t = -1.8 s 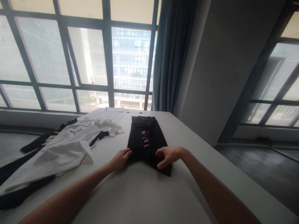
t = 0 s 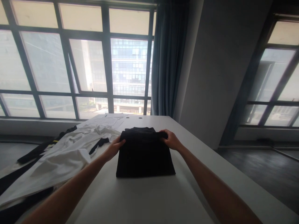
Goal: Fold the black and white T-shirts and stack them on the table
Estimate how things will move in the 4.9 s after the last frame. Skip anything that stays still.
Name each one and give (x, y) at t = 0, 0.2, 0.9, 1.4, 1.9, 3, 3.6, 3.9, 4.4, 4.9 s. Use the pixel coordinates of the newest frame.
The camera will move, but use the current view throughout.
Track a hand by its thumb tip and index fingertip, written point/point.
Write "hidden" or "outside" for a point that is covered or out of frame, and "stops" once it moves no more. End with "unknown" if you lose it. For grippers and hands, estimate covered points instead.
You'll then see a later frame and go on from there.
black T-shirt with pink print: (145, 152) (143, 151) (142, 151) (142, 151) (142, 151) (142, 145) (143, 150) (142, 153) stops
left hand: (127, 139)/(129, 135) (126, 143)/(125, 137) (138, 158)/(136, 149) (132, 153)/(129, 146) (130, 152)/(129, 146) (128, 162)/(130, 152) (119, 142)/(121, 140) (124, 137)/(123, 134) (124, 138)/(123, 132) (140, 160)/(139, 151)
right hand: (161, 138)/(158, 132) (158, 144)/(158, 134) (145, 153)/(147, 146) (153, 149)/(157, 143) (150, 150)/(152, 144) (159, 154)/(157, 150) (165, 137)/(162, 137) (158, 137)/(157, 133) (160, 141)/(160, 133) (145, 154)/(146, 147)

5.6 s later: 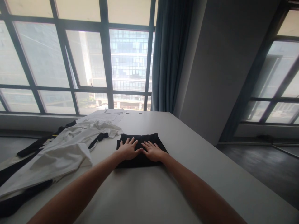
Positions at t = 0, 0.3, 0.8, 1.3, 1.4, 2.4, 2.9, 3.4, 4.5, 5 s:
black T-shirt with pink print: (141, 149) (141, 149) (141, 149) (141, 149) (141, 149) (138, 150) (139, 148) (139, 150) (141, 149) (178, 135)
left hand: (143, 149)/(139, 140) (139, 143)/(134, 138) (141, 145)/(137, 139) (131, 144)/(126, 139) (129, 143)/(125, 138) (121, 137)/(122, 135) (118, 135)/(118, 132) (135, 148)/(134, 142) (121, 137)/(122, 137) (121, 140)/(123, 140)
right hand: (140, 150)/(142, 143) (141, 148)/(143, 142) (148, 139)/(150, 135) (146, 143)/(150, 139) (148, 142)/(152, 139) (149, 140)/(150, 138) (157, 140)/(155, 134) (144, 146)/(144, 142) (157, 140)/(156, 135) (190, 139)/(196, 137)

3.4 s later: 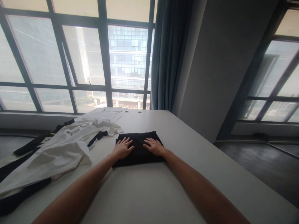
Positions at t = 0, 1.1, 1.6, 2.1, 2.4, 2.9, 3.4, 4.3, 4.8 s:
black T-shirt with pink print: (139, 148) (140, 148) (177, 133) (175, 132) (188, 133) (182, 133) (185, 133) stops
left hand: (134, 146)/(133, 140) (120, 135)/(122, 136) (120, 139)/(123, 139) (123, 142)/(124, 142) (124, 142)/(125, 143) (124, 143)/(125, 143) (124, 143)/(125, 143) (108, 135)/(107, 132) (113, 128)/(111, 127)
right hand: (143, 145)/(143, 140) (156, 139)/(155, 134) (188, 137)/(194, 135) (181, 136)/(189, 132) (199, 140)/(206, 138) (192, 137)/(198, 135) (174, 137)/(177, 132) (169, 138)/(168, 136) (166, 140)/(165, 140)

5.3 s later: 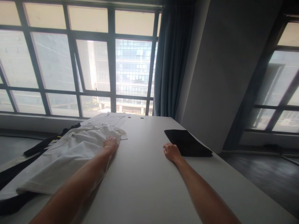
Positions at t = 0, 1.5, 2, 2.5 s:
white T-shirt: (75, 156) (122, 166) (123, 165) (128, 169)
left hand: (120, 143)/(118, 141) (95, 144)/(95, 141) unknown
right hand: (164, 148)/(163, 148) (187, 144)/(184, 143) (166, 147)/(167, 145) (173, 159)/(173, 156)

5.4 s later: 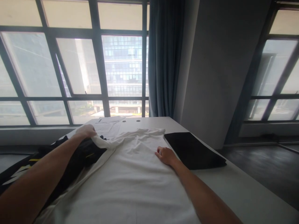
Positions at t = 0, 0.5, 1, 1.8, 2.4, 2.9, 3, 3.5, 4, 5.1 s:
white T-shirt: (131, 174) (126, 176) (134, 173) (137, 177) (139, 180) (137, 203) (138, 201) (141, 194) (143, 178) (141, 185)
left hand: (99, 130)/(95, 131) (85, 136)/(83, 138) (124, 124)/(124, 122) (124, 162)/(126, 153) (121, 193)/(123, 173) (123, 177)/(115, 182) (117, 157)/(113, 160) (110, 155)/(109, 153) (113, 128)/(112, 126) (108, 157)/(111, 151)
right hand: (156, 152)/(158, 153) (157, 152)/(158, 153) (157, 152)/(158, 153) (155, 154)/(157, 148) (161, 185)/(164, 162) (158, 188)/(167, 178) (157, 173)/(163, 167) (166, 151)/(167, 147) (169, 125)/(172, 126) (175, 137)/(176, 133)

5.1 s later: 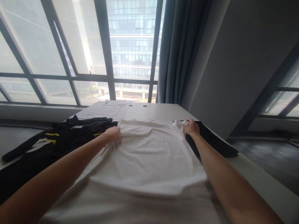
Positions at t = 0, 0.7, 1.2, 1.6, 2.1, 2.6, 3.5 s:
white T-shirt: (147, 165) (140, 166) (140, 167) (138, 167) (141, 168) (143, 164) (141, 163)
left hand: (117, 138)/(119, 133) (122, 129)/(120, 135) (121, 135)/(122, 133) (124, 133)/(123, 134) (129, 135)/(126, 138) (127, 123)/(129, 122) (139, 132)/(137, 127)
right hand: (185, 125)/(187, 121) (144, 132)/(142, 132) (139, 132)/(139, 128) (135, 129)/(138, 121) (139, 128)/(142, 124) (140, 128)/(142, 128) (142, 132)/(146, 128)

